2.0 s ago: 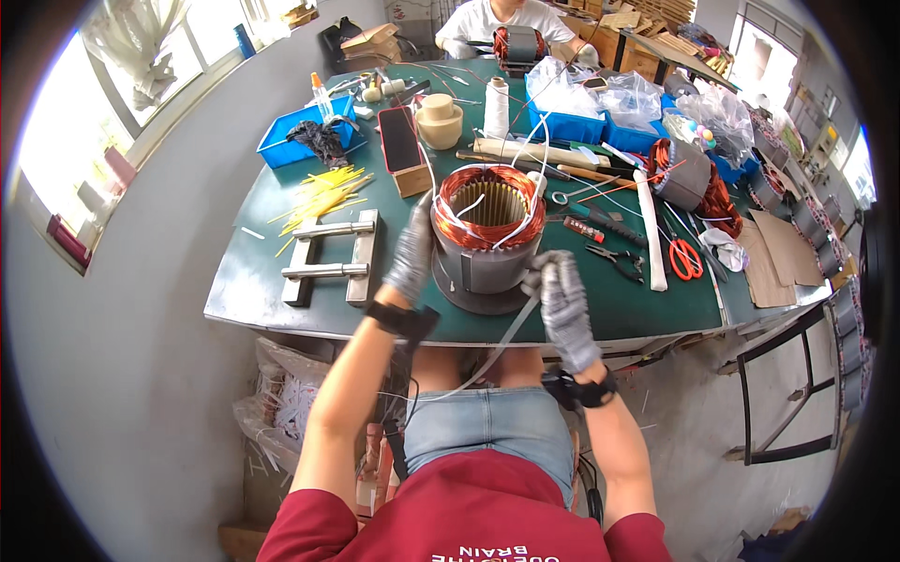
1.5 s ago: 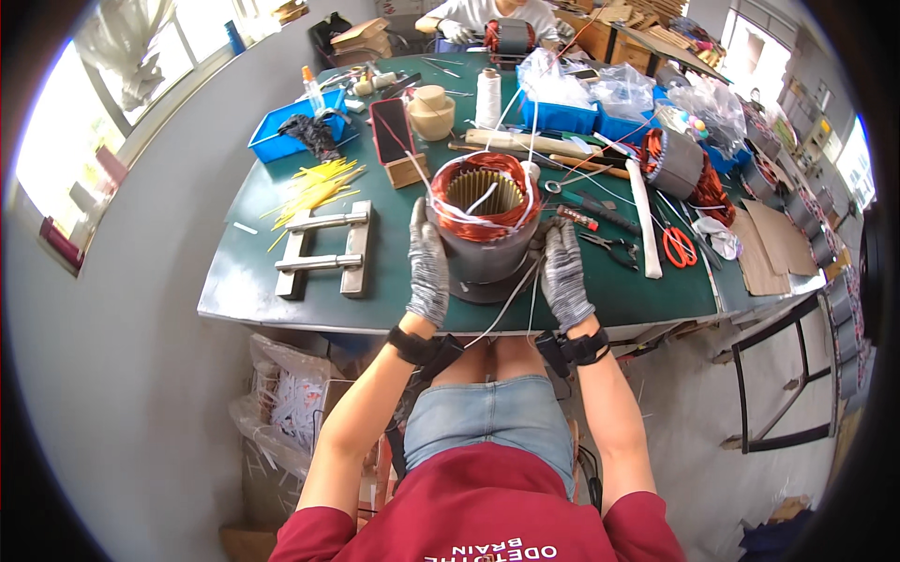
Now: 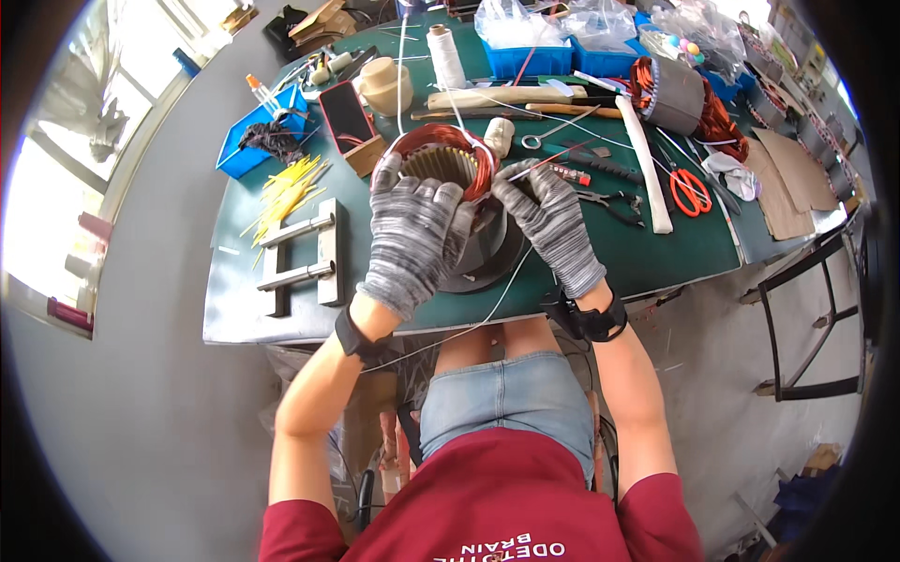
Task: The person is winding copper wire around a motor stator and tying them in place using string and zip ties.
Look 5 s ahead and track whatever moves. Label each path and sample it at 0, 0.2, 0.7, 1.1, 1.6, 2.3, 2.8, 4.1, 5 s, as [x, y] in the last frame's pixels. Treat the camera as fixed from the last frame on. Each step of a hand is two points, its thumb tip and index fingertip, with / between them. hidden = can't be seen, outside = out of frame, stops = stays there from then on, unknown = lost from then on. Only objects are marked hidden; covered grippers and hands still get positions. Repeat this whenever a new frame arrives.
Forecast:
white lacing string: [492, 309] [494, 310] [432, 340] [427, 308] [612, 306] [538, 257] [570, 313] [494, 248] [498, 266]
left hand: [465, 200]/[465, 176] [454, 208]/[450, 195] [459, 211]/[453, 187] [466, 203]/[433, 115] [463, 222]/[455, 192] [459, 247]/[472, 229] [464, 242]/[458, 243] [488, 273]/[483, 250] [447, 224]/[454, 203]
right hand: [500, 187]/[503, 179] [511, 196]/[515, 172] [489, 247]/[481, 204] [467, 164]/[467, 113] [678, 447]/[682, 443] [580, 296]/[589, 299] [657, 352]/[657, 345] [507, 270]/[512, 254] [527, 282]/[540, 254]

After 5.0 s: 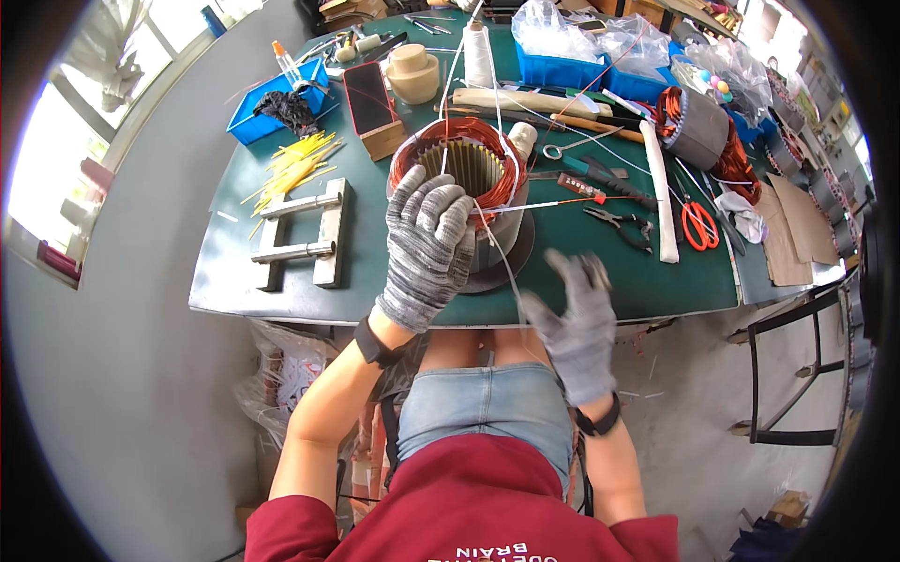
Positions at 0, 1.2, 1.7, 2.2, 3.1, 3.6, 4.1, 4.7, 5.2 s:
white lacing string: [509, 274] [538, 273] [517, 319] [487, 319] [492, 312] [484, 301] [481, 301] [456, 255] [480, 292]
left hand: [463, 222]/[475, 203] [459, 216]/[462, 194] [448, 220]/[447, 195] [464, 160]/[488, 131] [464, 194]/[464, 179] [455, 210]/[473, 179] [462, 214]/[471, 186] [461, 219]/[461, 187] [476, 207]/[476, 139]
right hand: [535, 294]/[552, 267] [557, 257]/[541, 260] [545, 158]/[530, 152] [502, 101]/[485, 97] [568, 208]/[601, 176] [512, 196]/[517, 185] [520, 263]/[527, 226] [477, 228]/[486, 212] [499, 156]/[490, 112]

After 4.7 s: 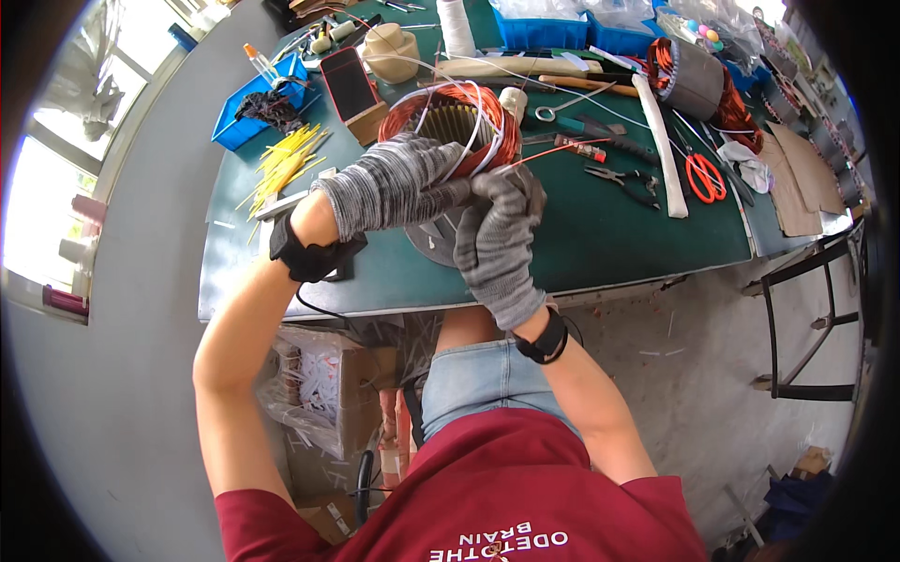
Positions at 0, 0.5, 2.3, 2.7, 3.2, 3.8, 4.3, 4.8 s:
white lacing string: [457, 232] [485, 267] [516, 287] [544, 267] [547, 272] [566, 268] [575, 279] [569, 276]
left hand: [458, 194]/[455, 162] [472, 180]/[462, 110] [452, 198]/[459, 154] [450, 209]/[444, 164] [461, 208]/[455, 159] [469, 208]/[464, 161] stops
right hand: [476, 201]/[482, 183] [489, 124]/[473, 81] [672, 372]/[676, 366] [610, 331]/[601, 315] [564, 216]/[565, 195] [539, 155]/[532, 138] [547, 154]/[544, 136] [519, 198]/[519, 165]

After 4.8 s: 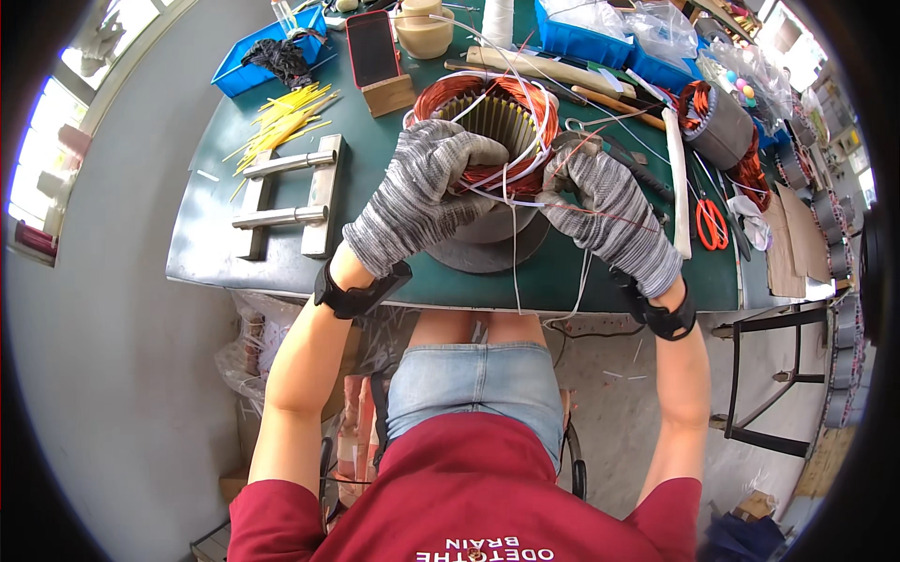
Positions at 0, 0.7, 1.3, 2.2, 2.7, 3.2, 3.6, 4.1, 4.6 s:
white lacing string: [578, 301] [521, 274] [559, 218] [507, 290] [487, 292] stops
left hand: [488, 205]/[499, 156] [498, 199]/[503, 159] [488, 170]/[498, 158] [479, 170]/[488, 161] [449, 176]/[458, 150] [456, 156]/[475, 141] [486, 152]/[532, 145] [439, 188]/[440, 170] [436, 162]/[456, 135]
right hand: [541, 210]/[549, 175] [553, 224]/[563, 221] [570, 235]/[558, 228] [546, 221]/[524, 228] [533, 216]/[508, 220] stops

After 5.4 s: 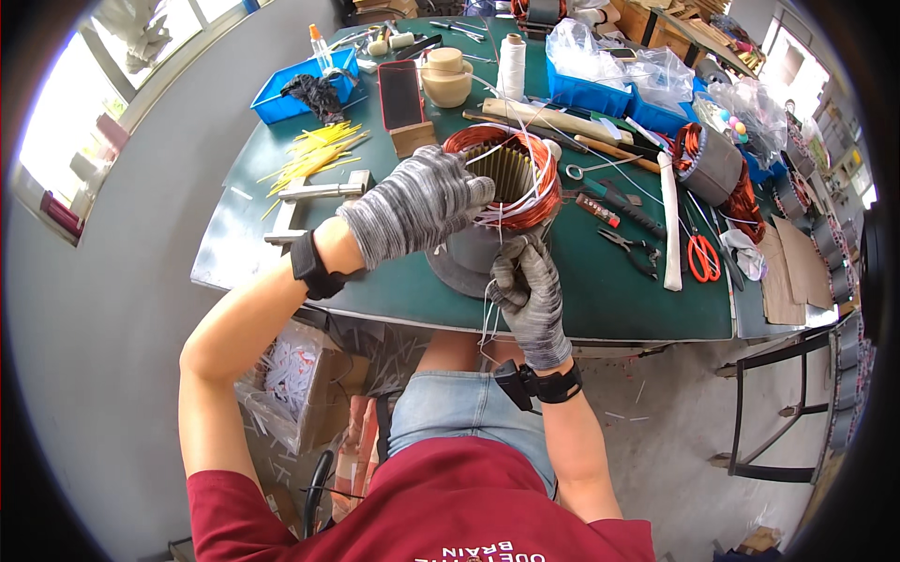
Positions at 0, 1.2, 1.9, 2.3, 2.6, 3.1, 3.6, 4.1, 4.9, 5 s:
white lacing string: [489, 305] [489, 295] [482, 307] [517, 308] [548, 286] [513, 285] [509, 317] [525, 277] [502, 311] [505, 309]
left hand: [461, 209]/[475, 192] [495, 219]/[497, 203] [353, 187]/[372, 186] [505, 204]/[513, 178] [493, 220]/[498, 199] [504, 224]/[502, 204] [512, 227]/[513, 196] [520, 217]/[516, 132] [480, 232]/[504, 197] [486, 231]/[508, 195]
right hand: [530, 248]/[511, 251] [494, 264]/[512, 191] [530, 268]/[517, 274] [576, 242]/[551, 239] [586, 225]/[582, 208] [543, 250]/[549, 214] [526, 239]/[546, 199] [526, 205]/[538, 150] [619, 364]/[618, 352] [585, 309]/[584, 289]

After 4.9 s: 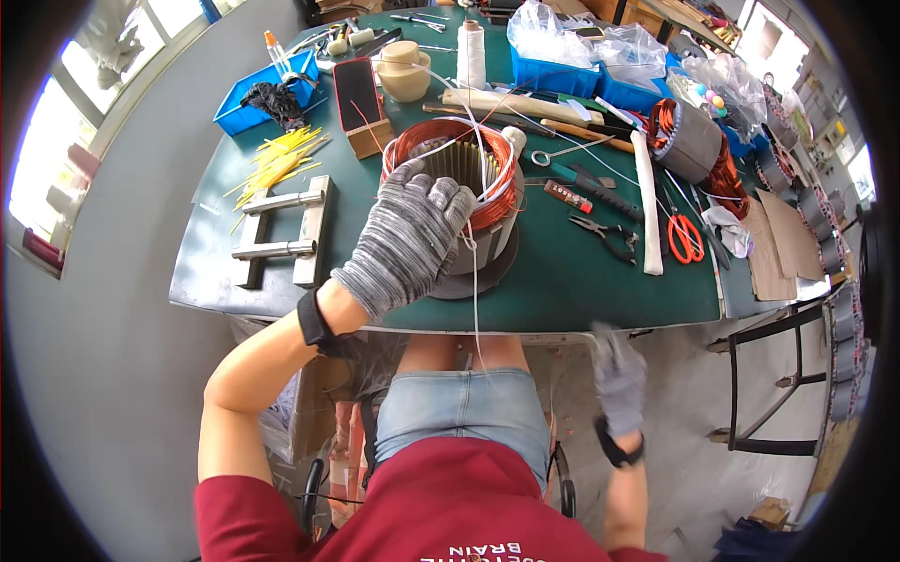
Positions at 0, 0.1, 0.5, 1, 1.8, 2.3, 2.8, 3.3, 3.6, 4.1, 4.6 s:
white lacing string: [477, 309] [475, 310] [480, 304] [490, 306] [530, 307] [525, 288] [529, 284] [552, 289] [539, 284] [535, 279] [488, 273]
left hand: [439, 233]/[461, 194] [445, 232]/[466, 192] [466, 231]/[465, 196] [452, 236]/[460, 199] [490, 223]/[456, 213] [453, 245]/[441, 211] [457, 243]/[448, 211] [444, 247]/[439, 215] [439, 249]/[437, 214] [431, 242]/[433, 216] [442, 240]/[441, 208]
right hand: [603, 356]/[601, 344] [559, 305]/[557, 284] [469, 236]/[462, 198] [526, 233]/[505, 233] [561, 225]/[531, 223] [551, 223]/[528, 238] [568, 201]/[550, 204] [510, 210]/[511, 200] [508, 217]/[507, 206] [510, 186]/[519, 165] [498, 265]/[506, 252]

